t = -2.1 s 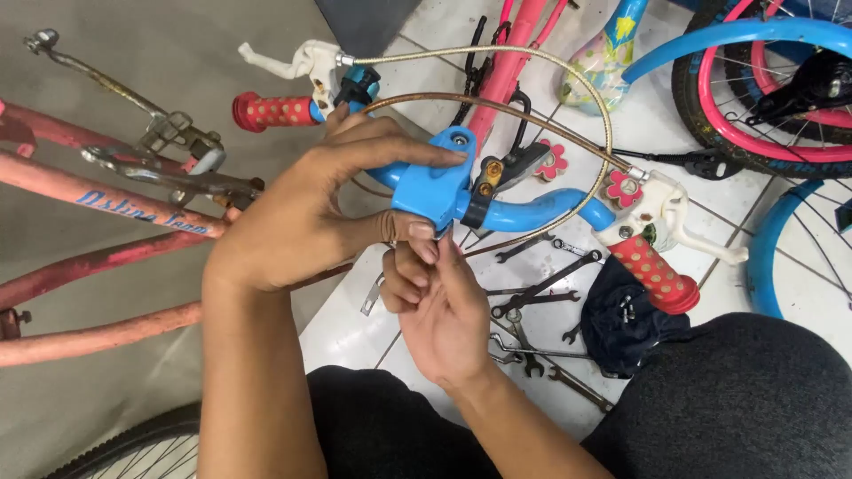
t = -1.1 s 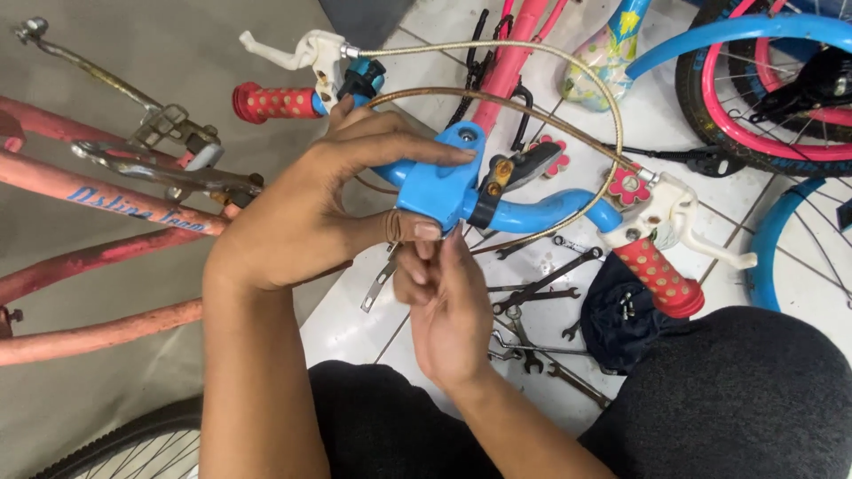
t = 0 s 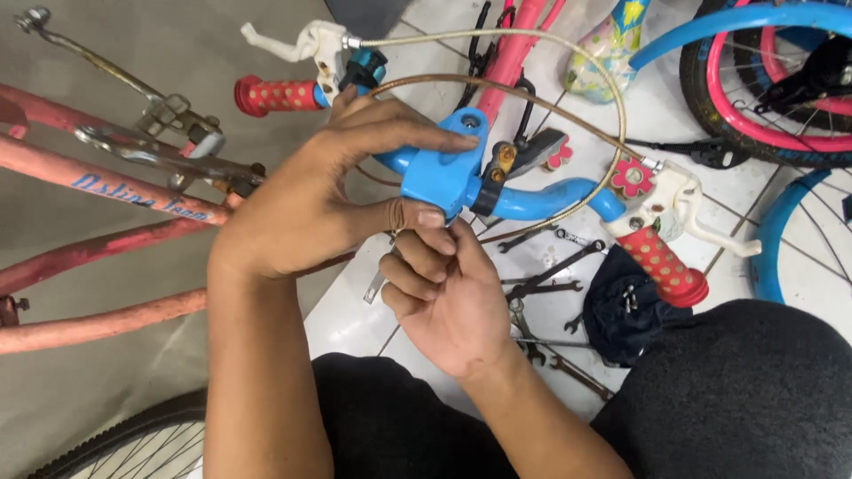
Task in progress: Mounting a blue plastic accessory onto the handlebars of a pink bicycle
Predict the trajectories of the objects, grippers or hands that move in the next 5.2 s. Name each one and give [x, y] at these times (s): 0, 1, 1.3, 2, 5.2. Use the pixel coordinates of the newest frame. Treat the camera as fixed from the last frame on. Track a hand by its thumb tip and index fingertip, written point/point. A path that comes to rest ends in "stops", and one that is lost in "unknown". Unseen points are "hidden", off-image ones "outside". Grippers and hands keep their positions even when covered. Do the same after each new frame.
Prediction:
blue plastic stem cover: [446, 168] [447, 163] [445, 167] [446, 172] [390, 161]
blue handlebar with red grips: [467, 189] [468, 186] [466, 188] [467, 195] [406, 195]
left hand: [426, 233]/[461, 161] [425, 235]/[464, 159] [423, 241]/[461, 164] [431, 241]/[461, 165] [384, 234]/[408, 134]
right hand: [450, 217]/[451, 252] [448, 213]/[464, 258] [464, 224]/[428, 237] [436, 226]/[429, 267] [612, 394]/[587, 393]

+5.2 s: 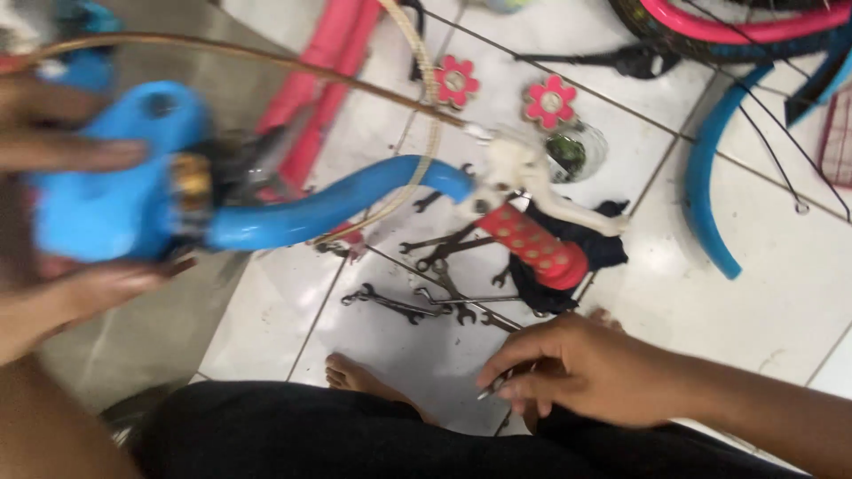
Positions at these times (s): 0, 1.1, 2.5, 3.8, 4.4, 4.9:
blue plastic stem cover: [117, 180] [113, 245] [83, 248] [104, 248] [77, 250] [73, 253]
blue handlebar with red grips: [166, 220] [149, 274] [117, 279] [144, 280] [121, 284] [115, 289]
left hand: [155, 274]/[126, 136] [173, 361]/[129, 228] [152, 374]/[101, 233] [166, 360]/[127, 232] [152, 371]/[105, 230] [149, 362]/[98, 244]
right hand: [510, 396]/[488, 394] [228, 237]/[199, 198] [236, 247]/[215, 211] [211, 220]/[180, 186] [215, 241]/[178, 216] [219, 237]/[167, 202]

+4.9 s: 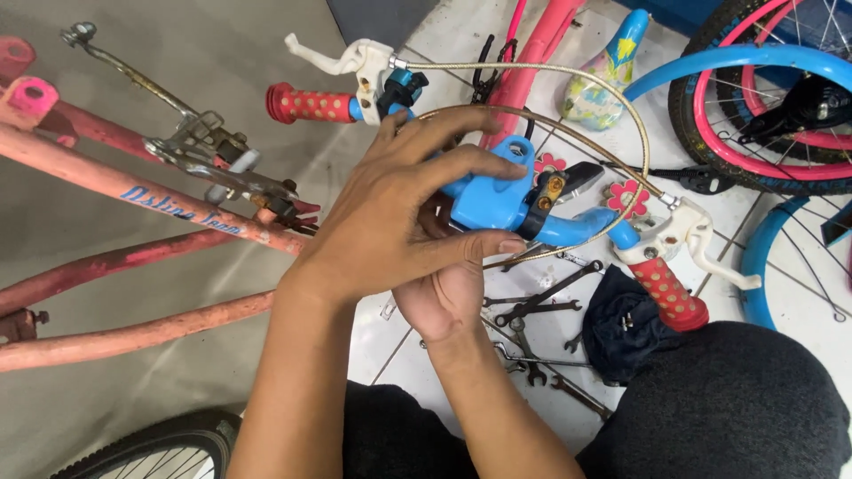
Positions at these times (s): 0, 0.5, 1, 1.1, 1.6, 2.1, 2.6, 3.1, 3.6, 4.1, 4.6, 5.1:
blue plastic stem cover: [494, 192] [484, 192] [478, 189] [480, 190] [483, 192] [481, 193] [484, 192] [474, 192] [474, 192] [473, 192] [474, 205] [470, 217]
blue handlebar with red grips: [511, 216] [501, 215] [497, 212] [498, 212] [500, 213] [498, 215] [501, 215] [492, 213] [492, 214] [490, 214] [492, 222] [481, 227]
left hand: [512, 264]/[511, 189] [490, 269]/[500, 182] [486, 269]/[494, 179] [487, 274]/[496, 180] [488, 269]/[497, 182] [487, 274]/[495, 183] [481, 265]/[495, 184] [482, 264]/[490, 179] [480, 261]/[490, 181] [488, 262]/[487, 183] [497, 270]/[496, 176] [384, 238]/[395, 209]
right hand: [485, 216]/[432, 192] [474, 219]/[447, 183] [464, 211]/[428, 187] [462, 212]/[428, 192] [469, 218]/[442, 195] [474, 220]/[447, 190] [463, 223]/[434, 201] [460, 217]/[428, 199] [450, 211]/[419, 199] [443, 352]/[451, 363] [490, 254]/[472, 208] [467, 290]/[468, 216]

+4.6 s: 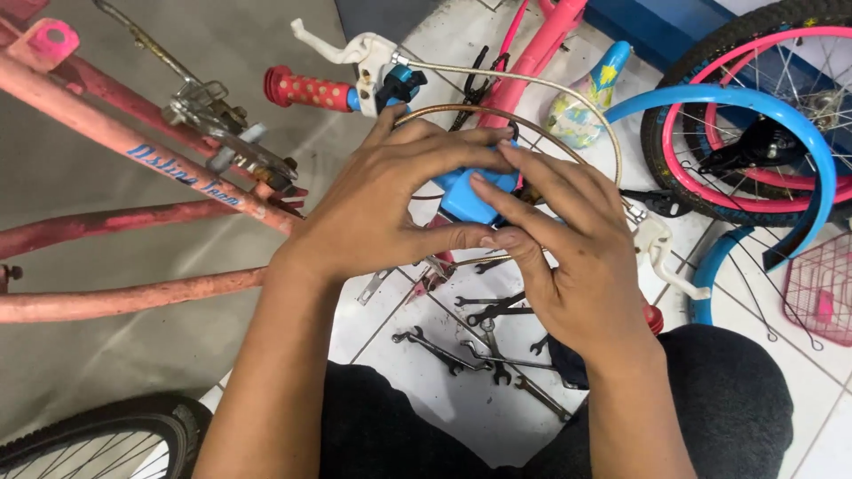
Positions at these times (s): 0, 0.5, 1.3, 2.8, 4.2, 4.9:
blue plastic stem cover: [475, 190] [469, 203] [457, 211] [459, 209] [479, 202] [469, 206]
blue handlebar with red grips: [490, 209] [478, 213] [467, 216] [470, 215] [477, 212] [468, 214]
left hand: [489, 255]/[498, 166] [389, 209]/[403, 182] [427, 214]/[441, 201] [442, 224]/[449, 192] [436, 212]/[448, 198] [437, 223]/[449, 195]
right hand: [485, 237]/[473, 193] [457, 272]/[467, 201] [473, 246]/[456, 211] [477, 244]/[458, 207] [491, 238]/[475, 204] [485, 238]/[465, 204]

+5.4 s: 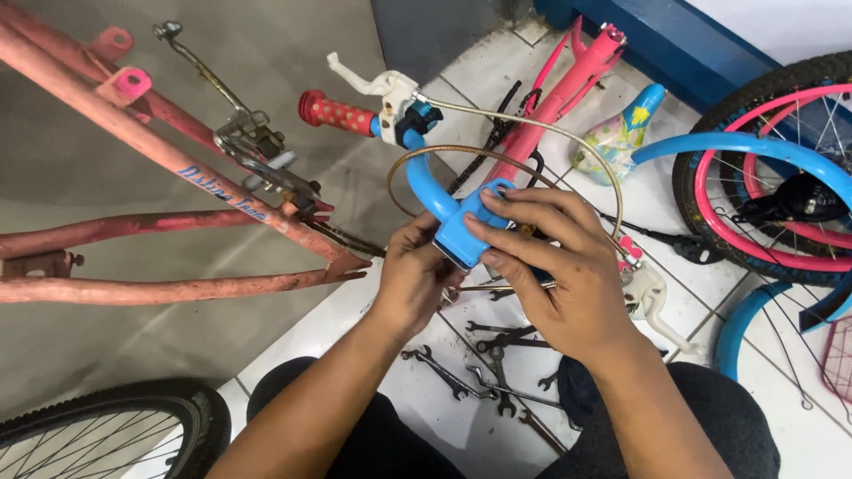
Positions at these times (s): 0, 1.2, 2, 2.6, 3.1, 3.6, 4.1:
left hand: [451, 247]/[465, 214] [446, 243]/[460, 209] [449, 234]/[449, 215] [453, 223]/[459, 187] [446, 228]/[454, 208] [441, 225]/[459, 196] [446, 224]/[454, 209]

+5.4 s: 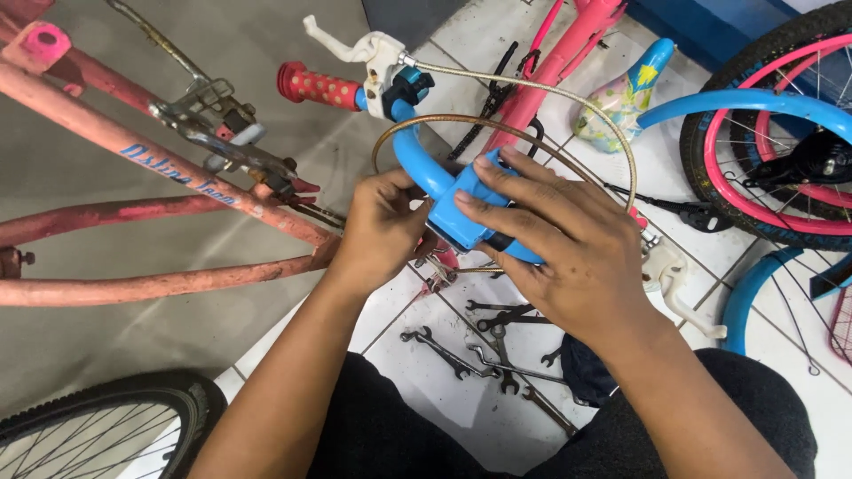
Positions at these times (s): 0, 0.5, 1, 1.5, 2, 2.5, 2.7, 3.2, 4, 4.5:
left hand: [439, 207]/[447, 194] [447, 205]/[455, 191] [453, 206]/[465, 200] [452, 216]/[463, 196] [452, 209]/[463, 188] [458, 205]/[463, 179] [454, 211]/[460, 184] [449, 208]/[463, 189] [450, 220]/[460, 183] [452, 207]/[451, 178]
right hand: [482, 248]/[467, 203] [491, 248]/[466, 202] [497, 238]/[467, 201] [483, 246]/[471, 199] [486, 240]/[470, 199] [487, 242]/[469, 200] [484, 241]/[469, 198] [480, 247]/[471, 202] [484, 240]/[470, 206] [478, 231]/[464, 190]

